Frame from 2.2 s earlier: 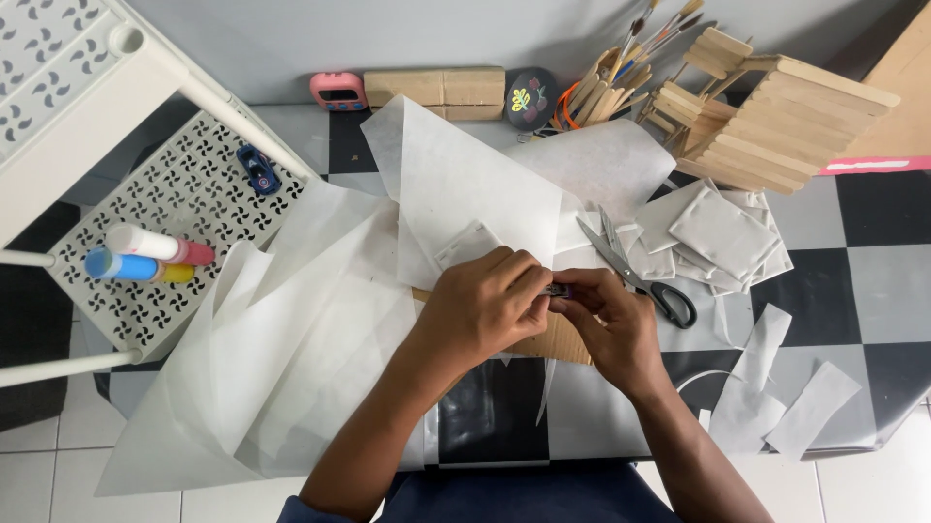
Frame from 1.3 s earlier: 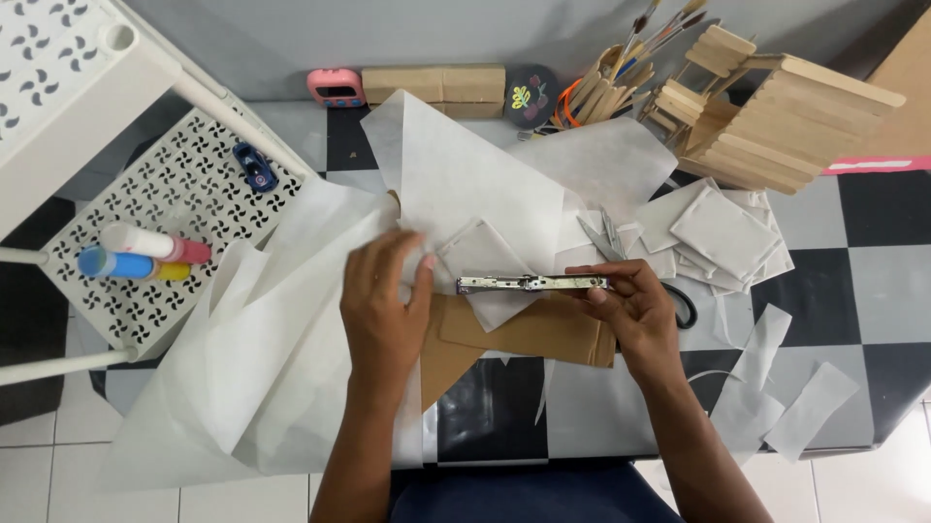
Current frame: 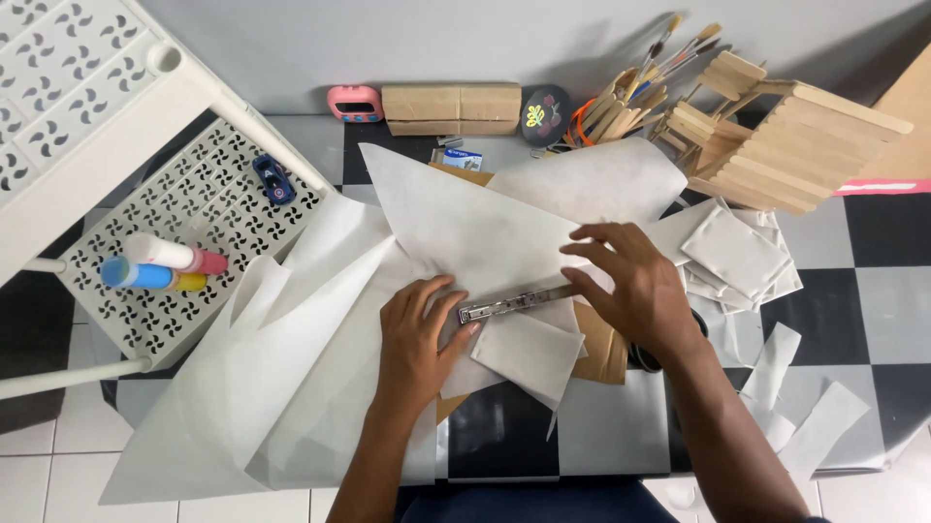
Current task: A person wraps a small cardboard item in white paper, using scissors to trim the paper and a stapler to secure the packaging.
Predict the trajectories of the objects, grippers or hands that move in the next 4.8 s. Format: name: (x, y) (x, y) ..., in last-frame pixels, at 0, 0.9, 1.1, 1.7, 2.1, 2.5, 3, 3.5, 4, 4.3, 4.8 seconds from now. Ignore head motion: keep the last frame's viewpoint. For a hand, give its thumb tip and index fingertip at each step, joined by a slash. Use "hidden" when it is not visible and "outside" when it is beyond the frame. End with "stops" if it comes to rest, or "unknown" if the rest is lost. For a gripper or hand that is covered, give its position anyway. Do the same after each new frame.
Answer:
small purple metal stapler: (516, 302) (522, 302) (521, 300) (523, 300) (523, 302) (497, 303) (475, 311) (469, 308) (475, 312) (495, 309) (507, 310)
left hand: (476, 323)/(465, 294) (468, 316)/(464, 298) (467, 315)/(461, 299) (467, 316)/(462, 300) (467, 317)/(462, 301) (470, 317)/(467, 299) (466, 319)/(468, 295) (476, 317)/(472, 305) (479, 323)/(474, 315) stops
right hand: (568, 268)/(567, 252) (497, 152)/(475, 151) (488, 155)/(473, 150) (480, 133)/(471, 152) (441, 129)/(451, 134) (495, 277)/(489, 280) (499, 314)/(490, 314) (489, 307)/(480, 313) (489, 313)/(504, 317) (528, 302)/(547, 313) (528, 314)/(536, 311)

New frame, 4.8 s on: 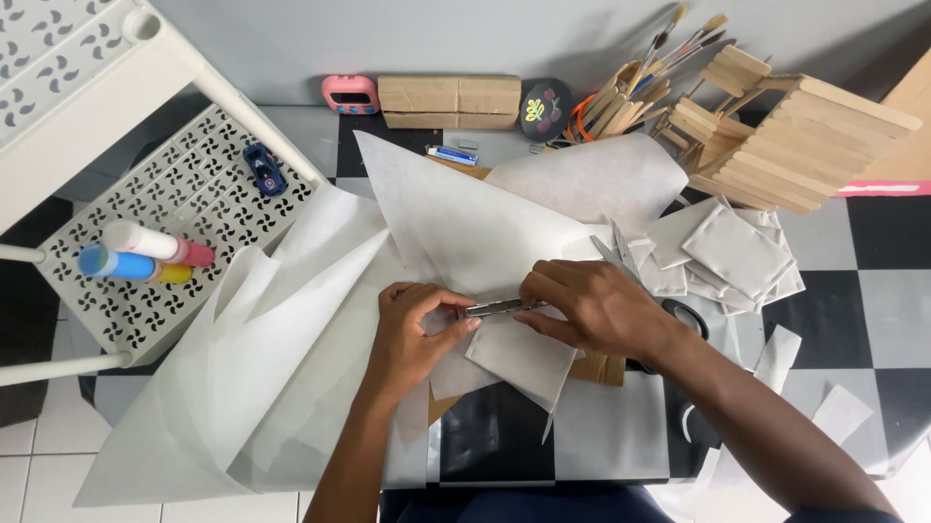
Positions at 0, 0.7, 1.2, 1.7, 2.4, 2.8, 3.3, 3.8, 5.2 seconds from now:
small purple metal stapler: (502, 307) (501, 312) (484, 315) stops
right hand: (523, 311)/(532, 307) (527, 336)/(519, 330) (514, 315)/(508, 314) (511, 304)/(508, 309) (510, 312)/(511, 306) (508, 324)/(507, 314) (506, 330)/(496, 308) (501, 329)/(483, 307) (519, 315)/(499, 306)

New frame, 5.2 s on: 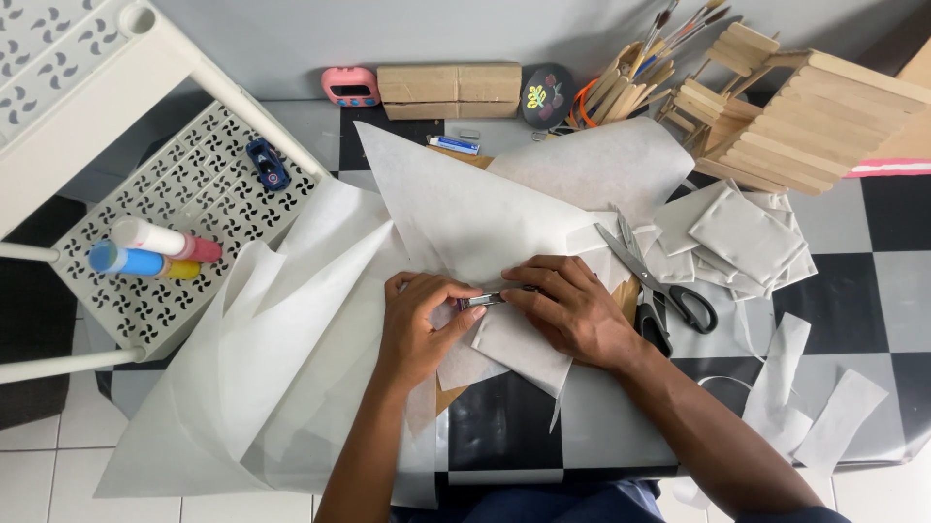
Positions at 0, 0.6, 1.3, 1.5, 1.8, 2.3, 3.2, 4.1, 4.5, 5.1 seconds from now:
small purple metal stapler: (487, 299) (491, 297) (490, 297) (490, 297) (491, 296) (515, 283) (520, 280) (500, 289) (491, 298) (547, 284)
left hand: (486, 310)/(480, 295) (486, 309)/(480, 296) (485, 309)/(480, 295) (486, 307)/(481, 293) (486, 306)/(481, 291) (473, 298)/(471, 284) (471, 293)/(466, 280) (479, 307)/(475, 289) (488, 321)/(482, 289) (465, 300)/(466, 264)
right hand: (523, 304)/(503, 295) (523, 301)/(513, 288) (526, 302)/(509, 290) (520, 303)/(507, 293) (520, 301)/(508, 287) (529, 291)/(546, 254) (539, 291)/(558, 271) (532, 294)/(534, 260) (506, 301)/(496, 264) (524, 303)/(536, 269)

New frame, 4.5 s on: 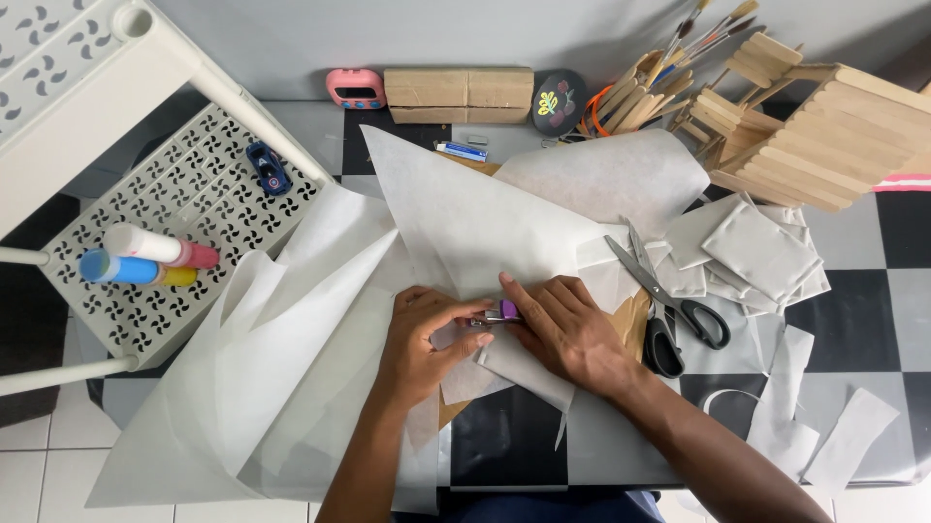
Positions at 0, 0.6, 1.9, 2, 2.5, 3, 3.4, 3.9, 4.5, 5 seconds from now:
small purple metal stapler: (498, 314) (556, 301) (618, 276) (643, 268) (702, 279) (605, 271) (582, 258) (596, 277) (611, 287) (603, 307)
red cardboard piece wrapped in white paper: (524, 370) (524, 370) (524, 370) (524, 370) (567, 343) (506, 304) (498, 318) (503, 313) (523, 330) (524, 363)
left hand: (494, 338)/(489, 304) (471, 317)/(473, 278) (513, 359)/(500, 342) (519, 356)/(505, 319) (560, 346)/(542, 325) (502, 291)/(487, 282) (502, 299)/(483, 290) (508, 307)/(501, 310) (524, 326)/(537, 294) (535, 341)/(525, 320)
right hand: (513, 317)/(503, 279) (532, 319)/(544, 284) (593, 285)/(602, 263) (606, 279)/(613, 265) (641, 264)/(657, 256) (541, 269)/(540, 228) (532, 277)/(535, 259) (531, 292)/(541, 273) (555, 298)/(557, 294) (554, 328)/(551, 326)

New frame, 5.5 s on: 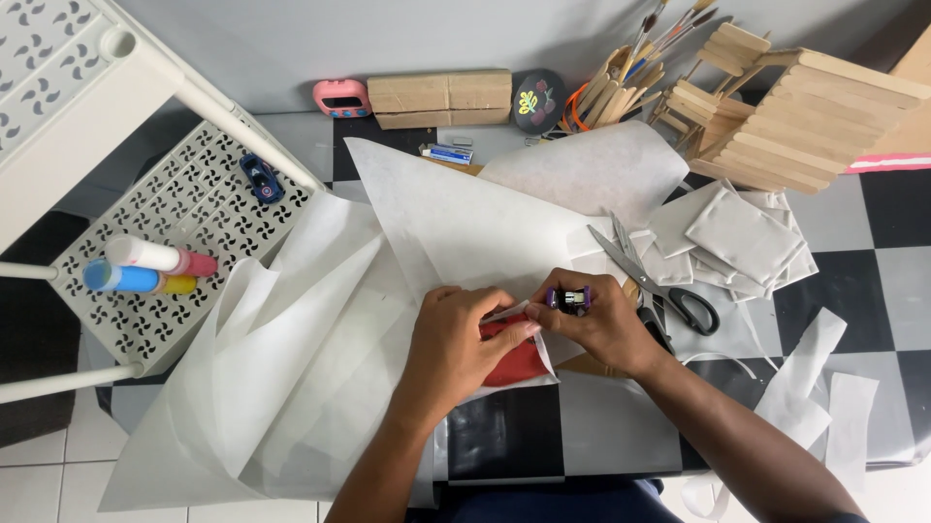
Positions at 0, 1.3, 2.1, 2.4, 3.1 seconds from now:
small purple metal stapler: (570, 299) (577, 314) (569, 336) (574, 356) (588, 372)
red cardboard piece wrapped in white paper: (515, 353) (500, 355) (497, 394) (493, 403) (492, 405)
left hand: (536, 328)/(517, 307) (528, 336)/(519, 326) (526, 364)/(523, 364) (529, 375)/(523, 372) (531, 380)/(530, 375)
right hand: (525, 313)/(529, 311) (529, 326)/(526, 320) (534, 351)/(533, 349) (535, 364)/(536, 369) (543, 368)/(535, 375)

